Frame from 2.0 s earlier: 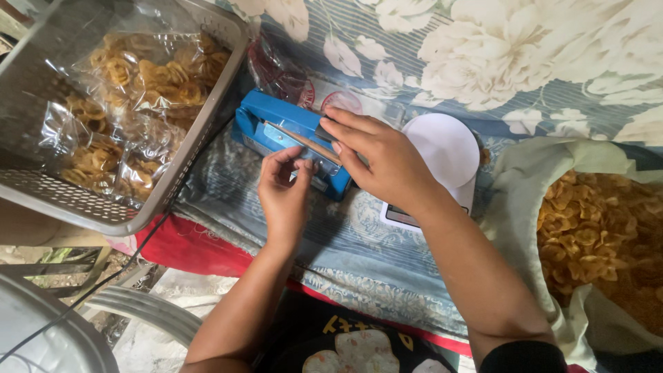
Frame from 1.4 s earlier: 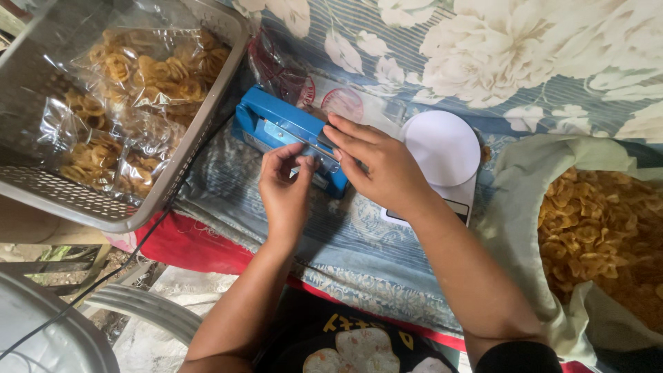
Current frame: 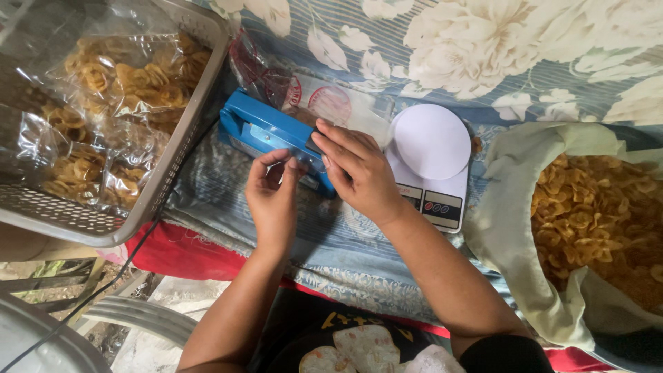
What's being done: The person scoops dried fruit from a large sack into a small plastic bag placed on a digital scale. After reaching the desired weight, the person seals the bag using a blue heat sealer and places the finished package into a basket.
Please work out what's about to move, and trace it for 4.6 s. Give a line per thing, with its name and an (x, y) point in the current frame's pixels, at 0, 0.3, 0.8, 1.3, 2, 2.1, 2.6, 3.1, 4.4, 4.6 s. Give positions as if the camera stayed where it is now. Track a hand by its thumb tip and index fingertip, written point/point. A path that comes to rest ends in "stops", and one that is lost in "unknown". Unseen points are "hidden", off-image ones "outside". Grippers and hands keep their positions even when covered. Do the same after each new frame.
blue heat sealer: (276, 135) (277, 136) (277, 131) (290, 131) stops
small clear plastic bag: (306, 116) (305, 117) (312, 152) (312, 153) (377, 126) (417, 137) (464, 139) (450, 152) (449, 156) (386, 145)
left hand: (294, 162)/(287, 153) (294, 162)/(288, 154) (292, 155)/(286, 144) (294, 150)/(288, 139) (335, 162)/(328, 143) (367, 164)/(345, 132) (439, 150)/(440, 142) (437, 142)/(437, 132) (441, 148)/(444, 143) (350, 135)/(346, 116)
right hand: (325, 158)/(316, 134) (327, 159)/(316, 133) (319, 139)/(316, 92) (320, 174)/(314, 137) (419, 115)/(406, 117) (461, 109)/(443, 114) (500, 147)/(481, 131) (454, 153)/(451, 135) (453, 166)/(449, 145) (466, 159)/(456, 140)

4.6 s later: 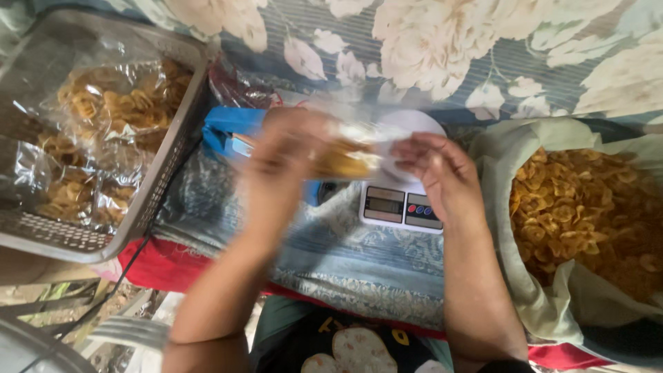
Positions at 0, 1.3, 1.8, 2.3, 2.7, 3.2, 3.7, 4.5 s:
small clear plastic bag: (344, 148) (137, 148) stops
small clear plastic bag: hidden (459, 129) (445, 98) (481, 123) (493, 127) (517, 109) (493, 115) (547, 104)
left hand: (307, 142)/(302, 125) (411, 150)/(389, 94) (428, 91)/(409, 74) (498, 137)/(495, 89) (494, 141)/(487, 115) (496, 115)/(498, 86) (504, 125)/(492, 96) (520, 135)/(552, 118)
right hand: (433, 156)/(421, 138) (476, 128)/(478, 124) (497, 132)/(498, 122) (469, 143)/(462, 142) (479, 139)/(484, 143) (483, 142)/(499, 119) (489, 142)/(513, 120) (559, 237)/(551, 219)

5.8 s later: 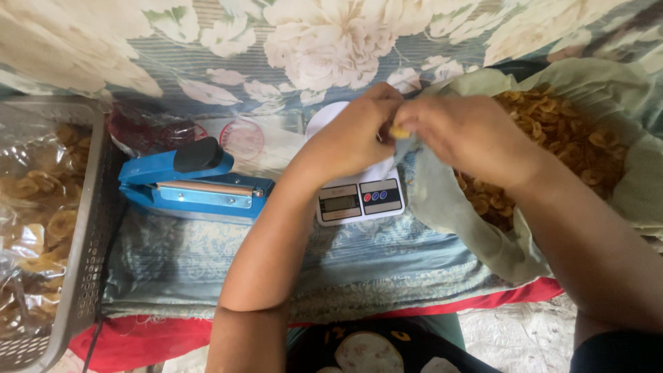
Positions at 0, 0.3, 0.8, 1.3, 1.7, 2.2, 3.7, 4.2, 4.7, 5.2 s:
small clear plastic bag: (402, 140) (404, 124) (400, 116) (418, 131) (404, 131) (400, 106) (403, 108) stops
dried banana chip: hidden hidden hidden (434, 120) (406, 130) hidden hidden hidden hidden hidden
left hand: (392, 145)/(413, 116) (388, 122)/(404, 102) (384, 125)/(393, 117) (406, 141)/(427, 112) (391, 133)/(412, 107) (386, 112)/(394, 103) (394, 116)/(405, 101) (394, 120)/(402, 106) (388, 119)/(400, 105) (392, 124)/(404, 108)
right hand: (408, 128)/(403, 112) (416, 109)/(410, 95) (465, 169)/(473, 161) (450, 125)/(447, 113) (445, 130)/(428, 114) (481, 170)/(479, 162) (548, 194)/(582, 149) (526, 151)/(521, 123) (521, 150)/(528, 142) (531, 165)/(534, 158)

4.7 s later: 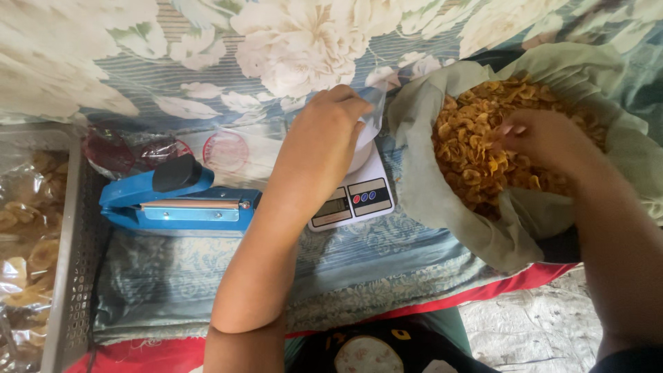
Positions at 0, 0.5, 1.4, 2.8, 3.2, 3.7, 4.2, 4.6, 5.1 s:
small clear plastic bag: (370, 116) (372, 118) (364, 121) (379, 119) (382, 126) (373, 123) (365, 121) (369, 120) (380, 125)
left hand: (357, 127)/(368, 111) (362, 131)/(373, 113) (348, 133)/(365, 100) (353, 137)/(372, 115) (356, 139)/(374, 120) (355, 133)/(368, 116) (353, 132)/(357, 109) (353, 132)/(359, 116) (358, 138)/(368, 125)
right hand: (495, 143)/(502, 135) (506, 156)/(509, 150) (474, 134)/(483, 128) (498, 160)/(500, 151) (481, 134)/(475, 121) (395, 119)/(373, 100) (440, 107)/(439, 94) (485, 174)/(489, 160) (500, 143)/(501, 136)

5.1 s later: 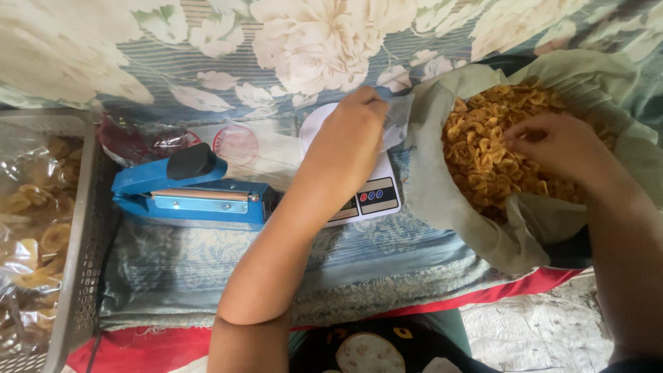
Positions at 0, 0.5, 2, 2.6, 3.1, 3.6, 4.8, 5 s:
small clear plastic bag: (395, 120) (400, 127) (388, 127) (379, 125) (393, 128) (377, 123) (369, 122) (376, 126)
left hand: (372, 133)/(382, 121) (378, 134)/(392, 120) (369, 130)/(379, 120) (365, 133)/(369, 111) (367, 143)/(378, 130) (369, 134)/(364, 121) (358, 128)/(359, 110) (362, 134)/(364, 118)
right hand: (510, 145)/(511, 139) (427, 121)/(420, 106) (412, 117)/(393, 101) (488, 156)/(488, 143) (465, 117)/(462, 102) (474, 160)/(472, 147) (491, 180)/(484, 160) (499, 175)/(491, 164)

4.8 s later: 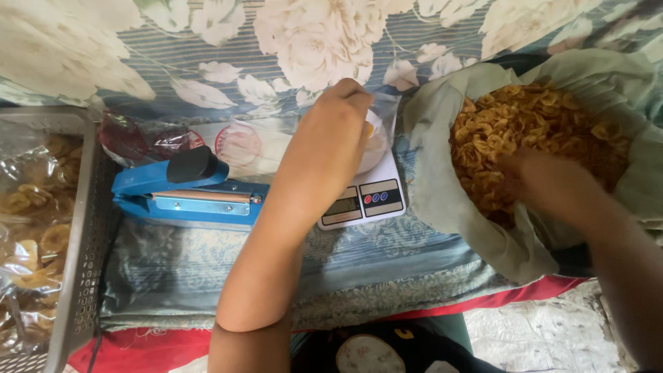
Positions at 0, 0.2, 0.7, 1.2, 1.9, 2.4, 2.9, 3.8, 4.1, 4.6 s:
small clear plastic bag: (380, 122) (387, 127) (392, 126) (405, 138) (396, 135) (395, 137) (395, 136) (407, 142) (395, 129) (400, 134)
left hand: (369, 129)/(370, 109) (372, 134)/(375, 118) (379, 133)/(379, 122) (385, 143)/(395, 131) (378, 137)/(391, 111) (375, 140)/(384, 121) (378, 141)/(388, 114) (391, 147)/(397, 130) (380, 139)/(386, 118) (389, 145)/(392, 112)
right hand: (503, 183)/(496, 162) (511, 178)/(502, 166) (498, 174)/(499, 167) (440, 130)/(431, 118) (534, 197)/(565, 173) (539, 137)/(547, 108) (501, 165)/(513, 138) (440, 131)/(437, 113) (506, 100)/(503, 87) (518, 137)/(526, 128)

